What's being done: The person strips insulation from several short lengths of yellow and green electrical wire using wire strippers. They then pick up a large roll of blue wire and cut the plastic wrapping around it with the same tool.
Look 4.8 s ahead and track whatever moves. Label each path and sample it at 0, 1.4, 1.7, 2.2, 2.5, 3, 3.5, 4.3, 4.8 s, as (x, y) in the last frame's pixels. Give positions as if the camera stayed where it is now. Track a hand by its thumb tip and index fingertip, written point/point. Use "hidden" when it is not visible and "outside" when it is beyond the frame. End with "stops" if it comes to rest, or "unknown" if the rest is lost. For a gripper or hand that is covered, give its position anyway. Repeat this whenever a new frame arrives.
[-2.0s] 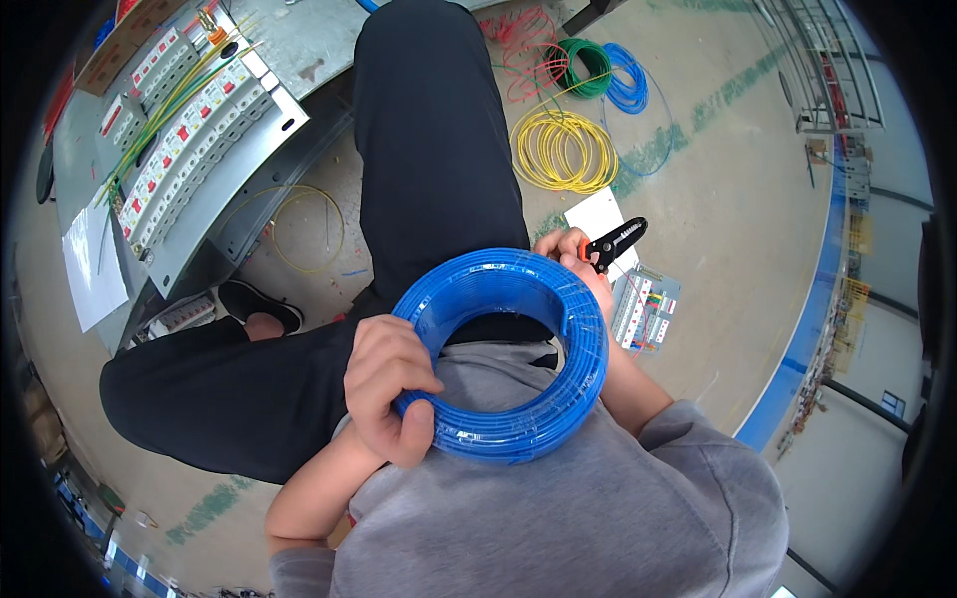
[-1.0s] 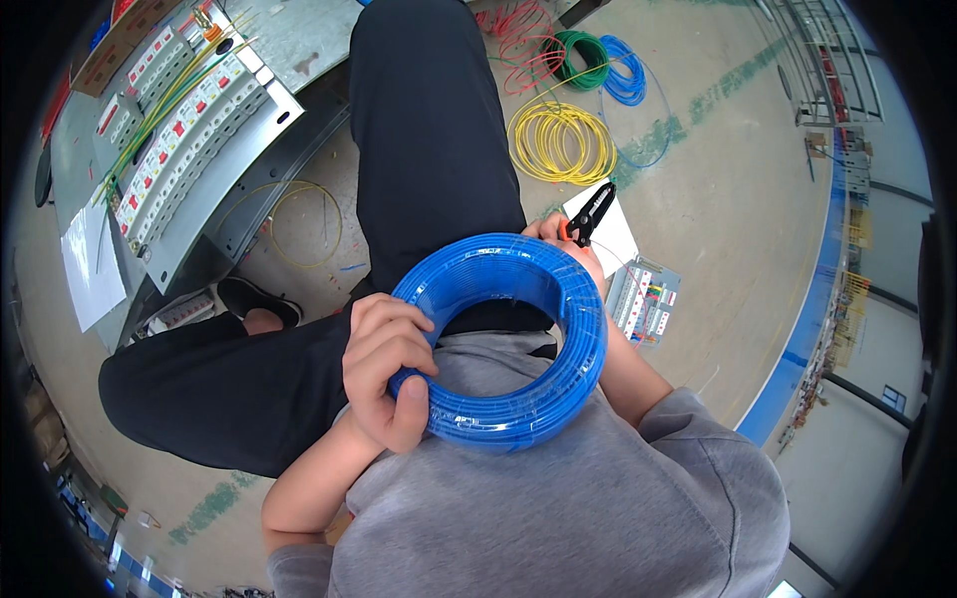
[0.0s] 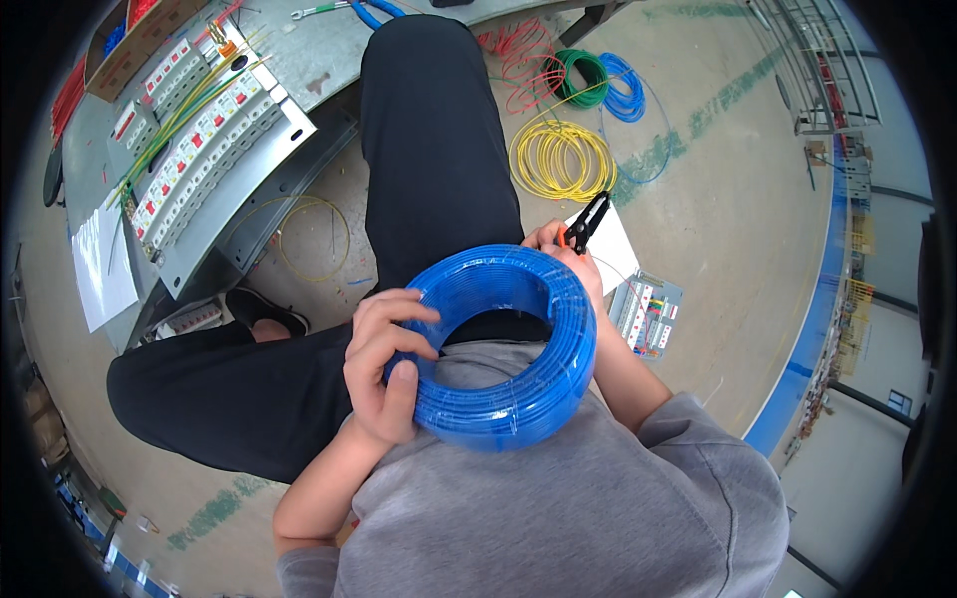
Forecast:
large plastic-wrapped roll of blue wire: (496, 347) (504, 354) (466, 334) (463, 336) (445, 332) (408, 326) (456, 331) (471, 329) (471, 335)
black wire strippers with orange handles: (583, 227) (584, 233) (548, 182) (562, 251) (544, 236) (481, 220) (551, 253) (565, 253) (573, 275)
left hand: (417, 363)/(428, 350) (472, 418)/(464, 404) (467, 419)/(456, 401) (387, 352)/(352, 302) (374, 315)/(371, 269) (350, 344)/(343, 292) (419, 362)/(357, 308) (478, 397)/(471, 364) (515, 418)/(473, 408)
right hand: (543, 248)/(544, 249) (556, 251)/(548, 257) (519, 193)/(512, 201) (531, 290)/(533, 256) (511, 264)/(514, 257) (465, 243)/(465, 245) (552, 272)/(519, 261) (553, 271)/(529, 258) (562, 294)/(541, 275)

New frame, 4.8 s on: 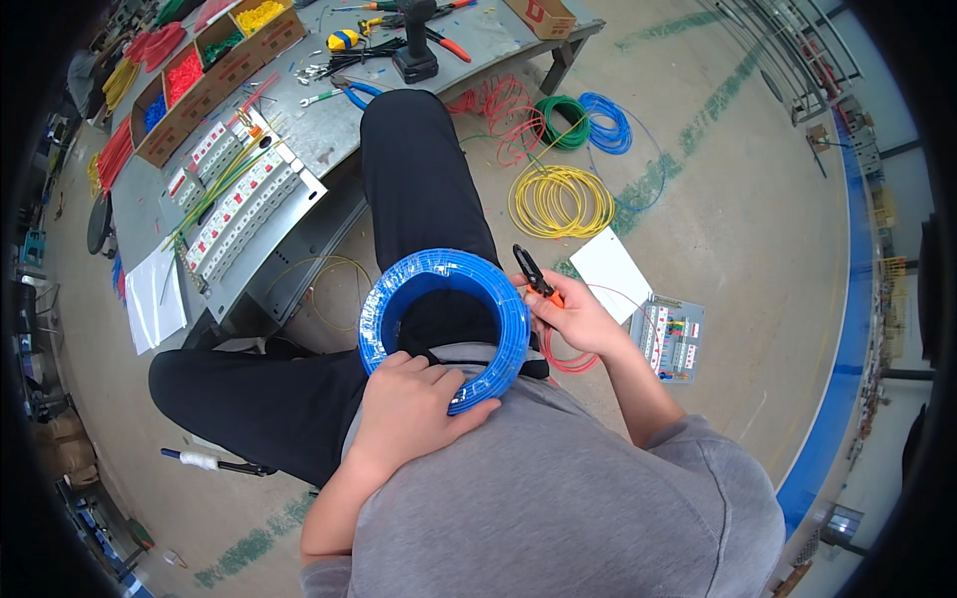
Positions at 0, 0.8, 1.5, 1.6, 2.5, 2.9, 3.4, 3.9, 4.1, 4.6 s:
large plastic-wrapped roll of blue wire: (444, 330) (444, 331) (408, 327) (404, 329) (427, 326) (434, 325) stops
black wire strippers with orange handles: (535, 278) (514, 296) (464, 260) (463, 266) (519, 323) (523, 336) (514, 310) (507, 291) (512, 361) (509, 374)
left hand: (490, 403)/(452, 395) (387, 315)/(387, 283) (368, 338)/(336, 297) (361, 341)/(328, 300) (421, 336)/(438, 313) (428, 342)/(437, 319) (419, 342)/(435, 319) (428, 340)/(438, 314) (431, 345)/(439, 317) (429, 350)/(435, 320)
right hand: (525, 294)/(511, 284) (514, 306)/(500, 272) (470, 273)/(457, 246) (471, 279)/(459, 249) (523, 331)/(531, 312) (527, 348)/(526, 331) (516, 326)/(521, 305) (509, 307)/(520, 284) (520, 354)/(536, 350) (523, 374)/(547, 377)

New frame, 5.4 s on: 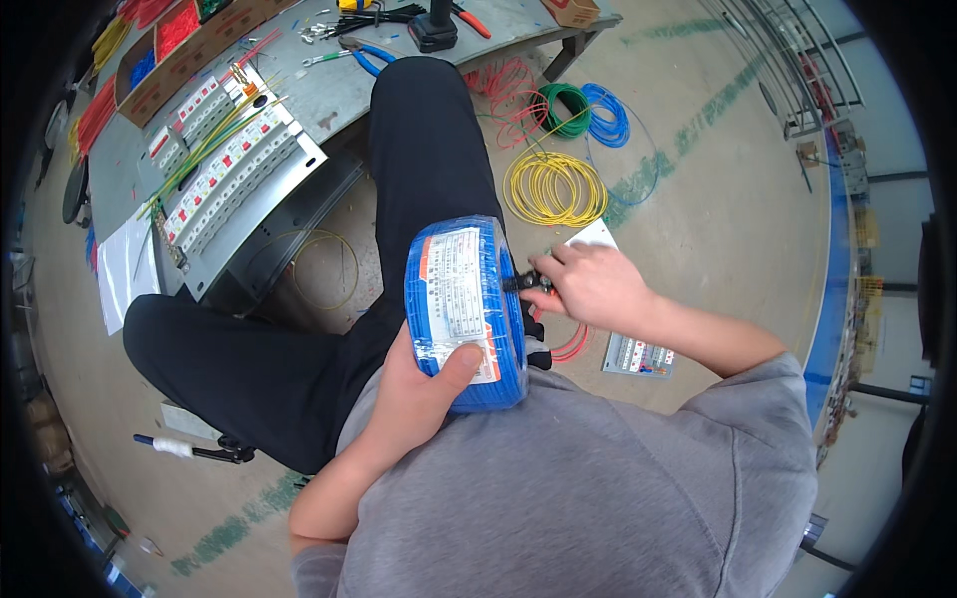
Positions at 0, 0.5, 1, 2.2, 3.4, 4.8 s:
black wire strippers with orange handles: (529, 281) (526, 307) (515, 341) (513, 366) (526, 297) (516, 301)
left hand: (474, 345)/(462, 301) (488, 348)/(474, 303) (466, 353)/(452, 309) (468, 357)/(454, 308) (472, 350)/(461, 305) (450, 343)/(444, 293)
right hand: (530, 305)/(559, 287) (529, 330)/(554, 329) (528, 345)/(551, 357) (528, 357)/(545, 375) (525, 313)/(542, 284) (509, 321)/(536, 307)

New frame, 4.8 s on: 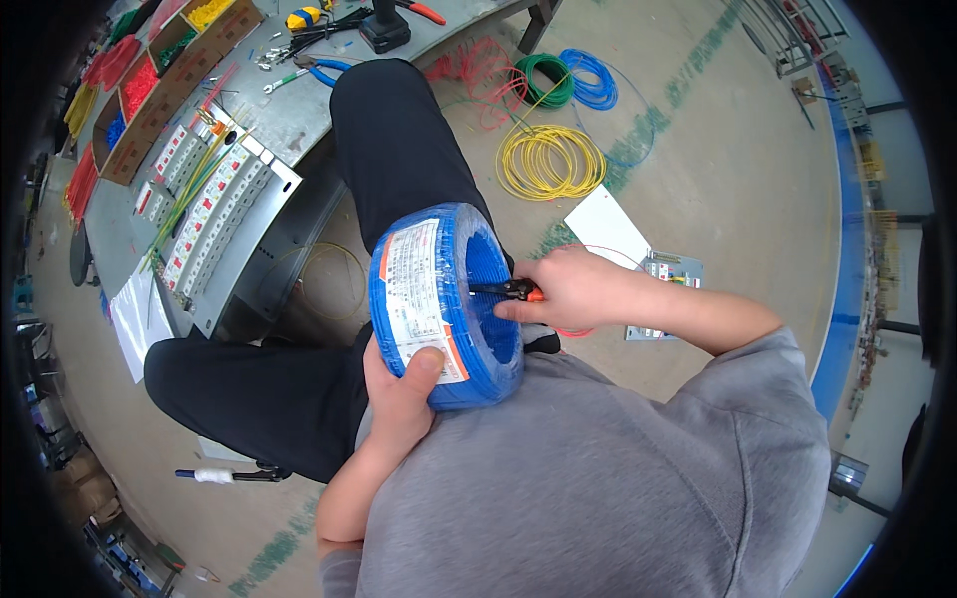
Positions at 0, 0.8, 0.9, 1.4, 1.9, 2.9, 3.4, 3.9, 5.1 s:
large plastic-wrapped roll of blue wire: (446, 306) (453, 300) (451, 288) (404, 312) (419, 313) stops
black wire strippers with orange handles: (510, 290) (477, 261) (481, 246) (463, 277) (474, 323) (485, 294) (483, 280) (479, 287) (480, 359)
left hand: (429, 353)/(427, 298) (443, 331)/(457, 275) (469, 372)/(460, 286) (381, 399)/(403, 336) (428, 402)/(409, 333) (437, 403)/(417, 330) (431, 401)/(414, 329) (422, 398)/(405, 327) (423, 407)/(409, 330)
right hand: (504, 313)/(534, 293) (474, 280)/(496, 245) (472, 274)/(498, 230) (466, 298)/(502, 265) (477, 336)/(516, 318) (481, 314)/(519, 305) (479, 302)/(521, 292) (476, 312)/(522, 303) (479, 358)/(523, 364)

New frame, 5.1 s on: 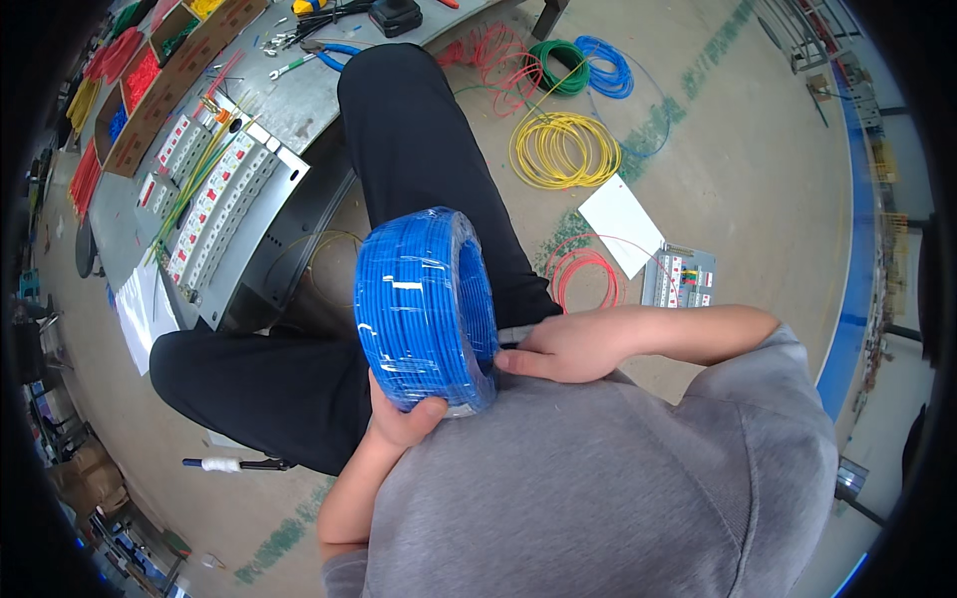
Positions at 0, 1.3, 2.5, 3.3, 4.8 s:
large plastic-wrapped roll of blue wire: (426, 312) (418, 309) (418, 313) (410, 315) (406, 312)
black wire strippers with orange handles: (493, 354) (494, 348) (487, 343) (482, 354) (490, 303)
left hand: (434, 407)/(421, 324) (352, 272)/(404, 264) (399, 386)/(387, 317) (390, 384)/(390, 314) (387, 381)/(392, 311)
right hand: (493, 355)/(536, 360) (498, 356)/(536, 375) (489, 350)/(521, 338) (488, 363)/(517, 353) (485, 323)/(528, 323)

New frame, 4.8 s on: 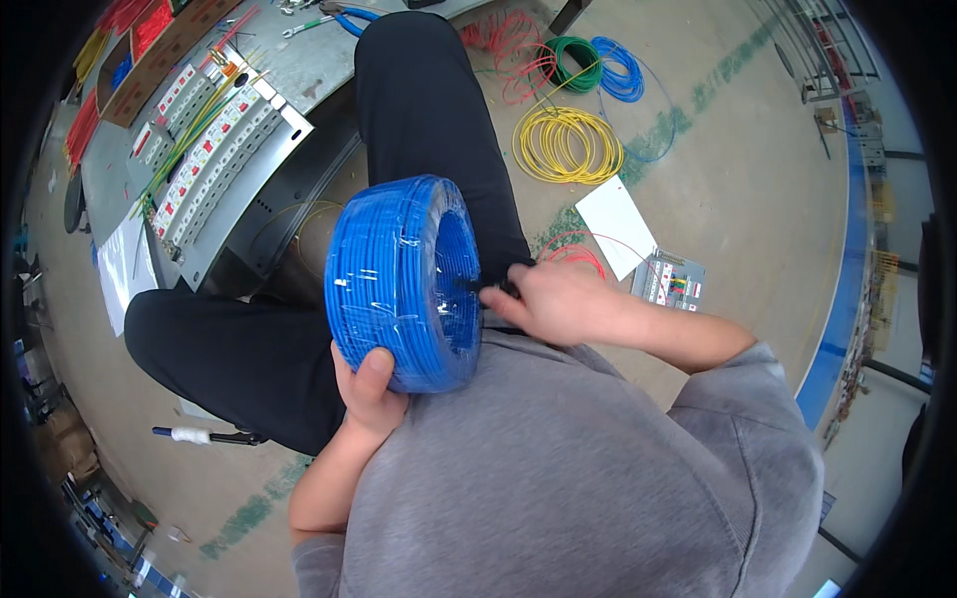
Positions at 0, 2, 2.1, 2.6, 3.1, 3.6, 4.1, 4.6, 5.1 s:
large plastic-wrapped roll of blue wire: (404, 284) (403, 283) (400, 284) (390, 284) (432, 287) (414, 286) (401, 288) (413, 285) (412, 285)
black wire strippers with orange handles: (487, 286) (486, 279) (484, 281) (474, 339) (506, 322) (491, 353) (494, 316) (497, 327) (502, 273)
left hand: (377, 356)/(387, 282) (376, 355)/(376, 281) (376, 353)/(372, 280) (303, 262)/(347, 260) (421, 391)/(399, 299) (380, 386)/(389, 321) (347, 362)/(372, 311) (387, 371)/(394, 301) (385, 366)/(392, 300)
right hand: (483, 304)/(523, 310) (475, 301)/(521, 301) (476, 293)/(525, 292) (477, 350)/(514, 358) (499, 337)/(533, 322) (496, 372)/(520, 363) (490, 329)/(524, 331) (488, 340)/(527, 332) (494, 289)/(540, 284)

